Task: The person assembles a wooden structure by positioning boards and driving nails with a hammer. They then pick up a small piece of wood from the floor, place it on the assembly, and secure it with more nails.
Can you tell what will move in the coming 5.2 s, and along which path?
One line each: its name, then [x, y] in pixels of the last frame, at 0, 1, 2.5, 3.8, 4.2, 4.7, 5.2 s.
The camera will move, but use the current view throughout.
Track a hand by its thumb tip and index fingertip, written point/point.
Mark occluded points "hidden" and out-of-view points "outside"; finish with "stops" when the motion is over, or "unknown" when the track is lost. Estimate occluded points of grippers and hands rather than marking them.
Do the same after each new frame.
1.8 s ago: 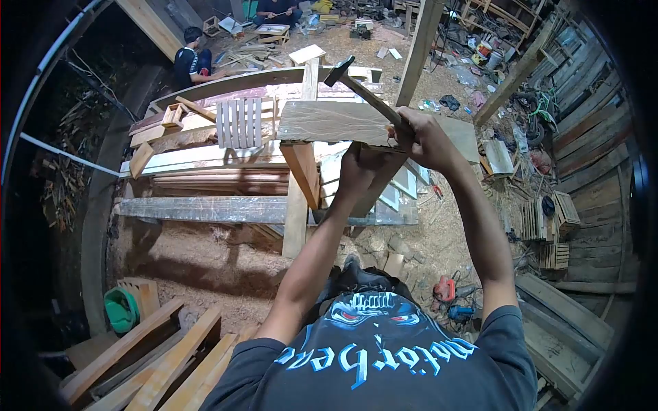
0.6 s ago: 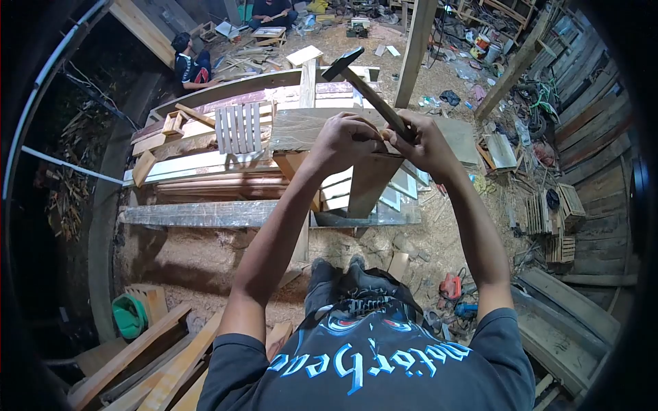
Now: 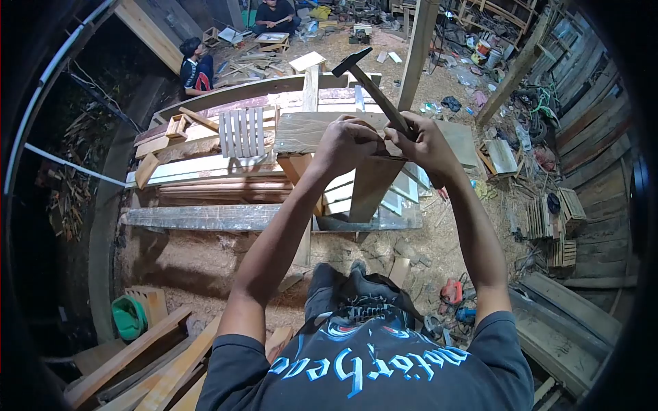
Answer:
hammer with wooden handle: [374, 92] [376, 99] [435, 157] [422, 172] [420, 168] [422, 160] [436, 161]
right hand: [387, 134]/[390, 136] [385, 138]/[388, 140] [447, 211]/[454, 177] [445, 226]/[447, 195] [436, 220]/[438, 198] [445, 219]/[451, 188] [453, 224]/[461, 186]

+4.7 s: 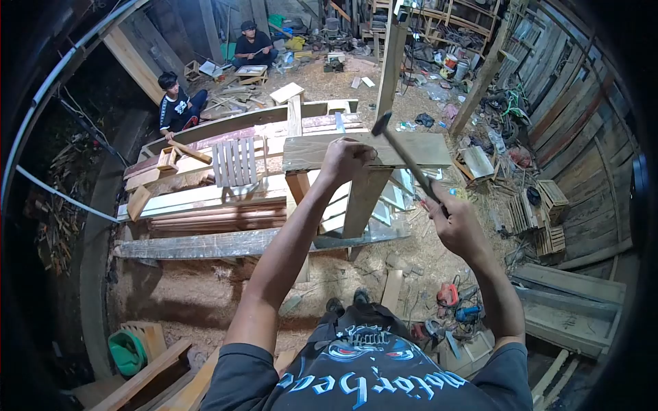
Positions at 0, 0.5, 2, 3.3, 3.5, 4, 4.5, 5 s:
hammer with wooden handle: [407, 161] [418, 160] [392, 126] [406, 168] [415, 157] [411, 171] stops
left hand: [370, 154]/[372, 150] [370, 155]/[371, 151] [375, 170]/[379, 143] [368, 160]/[374, 154] [369, 162]/[372, 156] [366, 161]/[372, 155] [367, 155]/[370, 150] [362, 159]/[362, 148]
right hand: [431, 203]/[432, 180] [438, 205]/[439, 177] [398, 164]/[402, 152] [436, 208]/[432, 194] [444, 205]/[439, 173] [442, 205]/[437, 175] [435, 207]/[432, 186] [433, 215]/[433, 194]

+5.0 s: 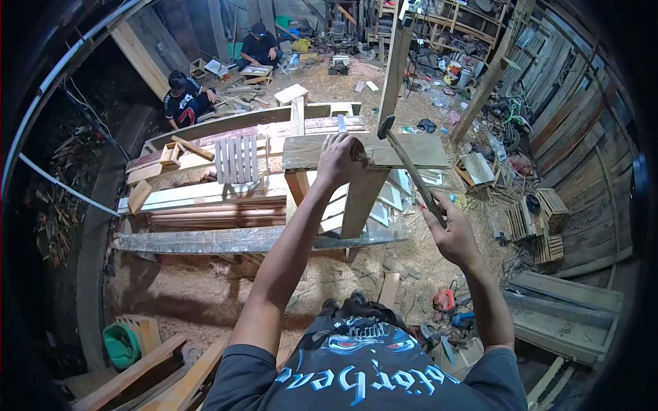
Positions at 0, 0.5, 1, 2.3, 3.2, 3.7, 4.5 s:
hammer with wooden handle: [410, 167] [414, 148] [409, 162] [400, 165] [411, 150] [421, 136] [408, 167]
left hand: [361, 159]/[361, 148] [363, 159]/[367, 152] [375, 175]/[354, 132] [373, 179]/[356, 130] [371, 179]/[354, 133] [371, 180]/[354, 135] [370, 178]/[352, 138]
right hand: [428, 214]/[429, 194] [432, 211]/[432, 184] [431, 204]/[431, 176] [424, 206]/[426, 184] [434, 210]/[433, 187] stops

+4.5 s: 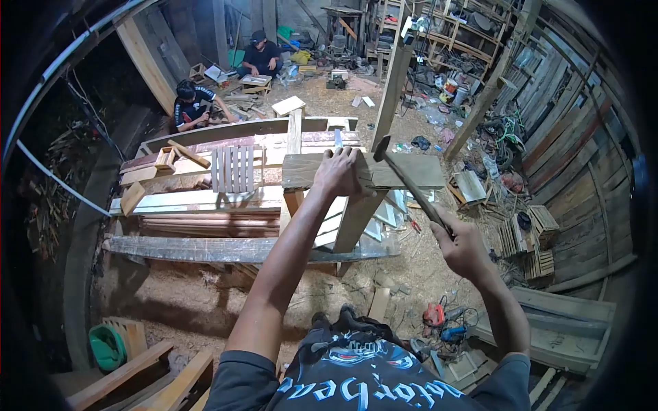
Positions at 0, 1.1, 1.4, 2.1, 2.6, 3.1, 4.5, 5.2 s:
hammer with wooden handle: [409, 186] [404, 195] [425, 159] [407, 186] [431, 147] [409, 194] [436, 193] [452, 140]
wooden board assembly with legs: [362, 176] [363, 176] [362, 176] [363, 175] [361, 175] [362, 175] [362, 174] [363, 161]
left hand: [369, 195]/[353, 155] [368, 194]/[353, 153] [370, 194]/[353, 148] [367, 196]/[352, 150] [368, 195]/[350, 154] [367, 194]/[350, 150] [355, 197]/[346, 149] [354, 185]/[350, 136]
right hand: [435, 226]/[435, 204] [431, 231]/[426, 206] [445, 210]/[442, 186] [435, 222]/[433, 202] [450, 210]/[454, 179] [436, 227]/[432, 199] [432, 232]/[435, 202] [439, 147]/[439, 156]

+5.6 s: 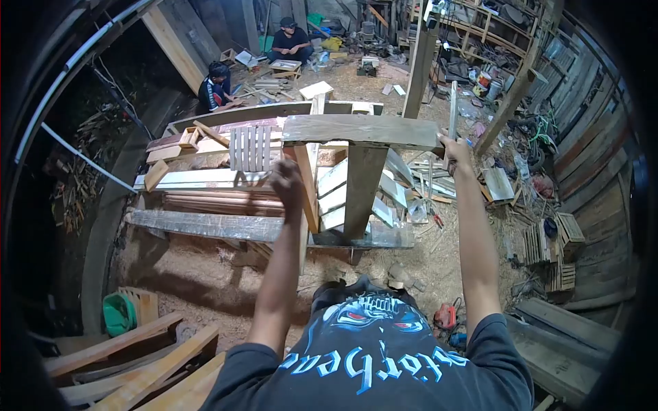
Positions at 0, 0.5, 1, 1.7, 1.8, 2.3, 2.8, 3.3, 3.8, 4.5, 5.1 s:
hammer with wooden handle: [452, 123] [457, 123] [458, 132] [436, 113] [398, 177] [386, 167] [386, 168] [385, 171] [389, 170] [476, 122] [451, 113]
left hand: [292, 160]/[297, 162] [336, 143]/[348, 148] [341, 142]/[357, 144] [339, 119]/[326, 117] [340, 119]/[328, 117] [339, 123]/[328, 118] [337, 121]/[327, 117] [336, 121]/[327, 116] [335, 122]/[325, 118] [312, 116]/[317, 112] [281, 120]/[291, 116]
right hand: [438, 134]/[438, 132] [441, 137]/[441, 132] [442, 140]/[443, 139] [444, 152]/[450, 148] [420, 193]/[428, 189] [409, 188]/[424, 186] [409, 183]/[429, 182] [408, 189]/[424, 188] [403, 186]/[420, 184] [452, 132]/[452, 141] [435, 128]/[437, 142]

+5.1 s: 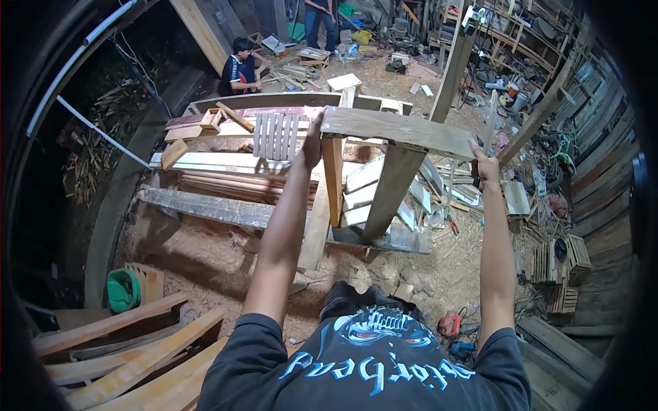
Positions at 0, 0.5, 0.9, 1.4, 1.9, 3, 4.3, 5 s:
hammer with wooden handle: [489, 128] [493, 150] [495, 144] [498, 157] [502, 157] [442, 156] [426, 142] [371, 140]
wooden board assembly with legs: [398, 135] [396, 144] [393, 146] [400, 147] [393, 152] [386, 145] [410, 167] [369, 167]
left hand: [320, 114]/[329, 110] [344, 156]/[329, 116] [342, 157]/[328, 122] [347, 157]/[339, 135] [343, 170]/[334, 140] [360, 185]/[330, 153] [392, 187]/[390, 168] [352, 190]/[349, 177]
right hand: [472, 142]/[473, 156] [475, 154]/[472, 162] [475, 152]/[477, 163] [480, 157]/[480, 171] [482, 152]/[482, 170] [408, 166]/[399, 176] [451, 172]/[463, 173] [403, 154]/[412, 146]

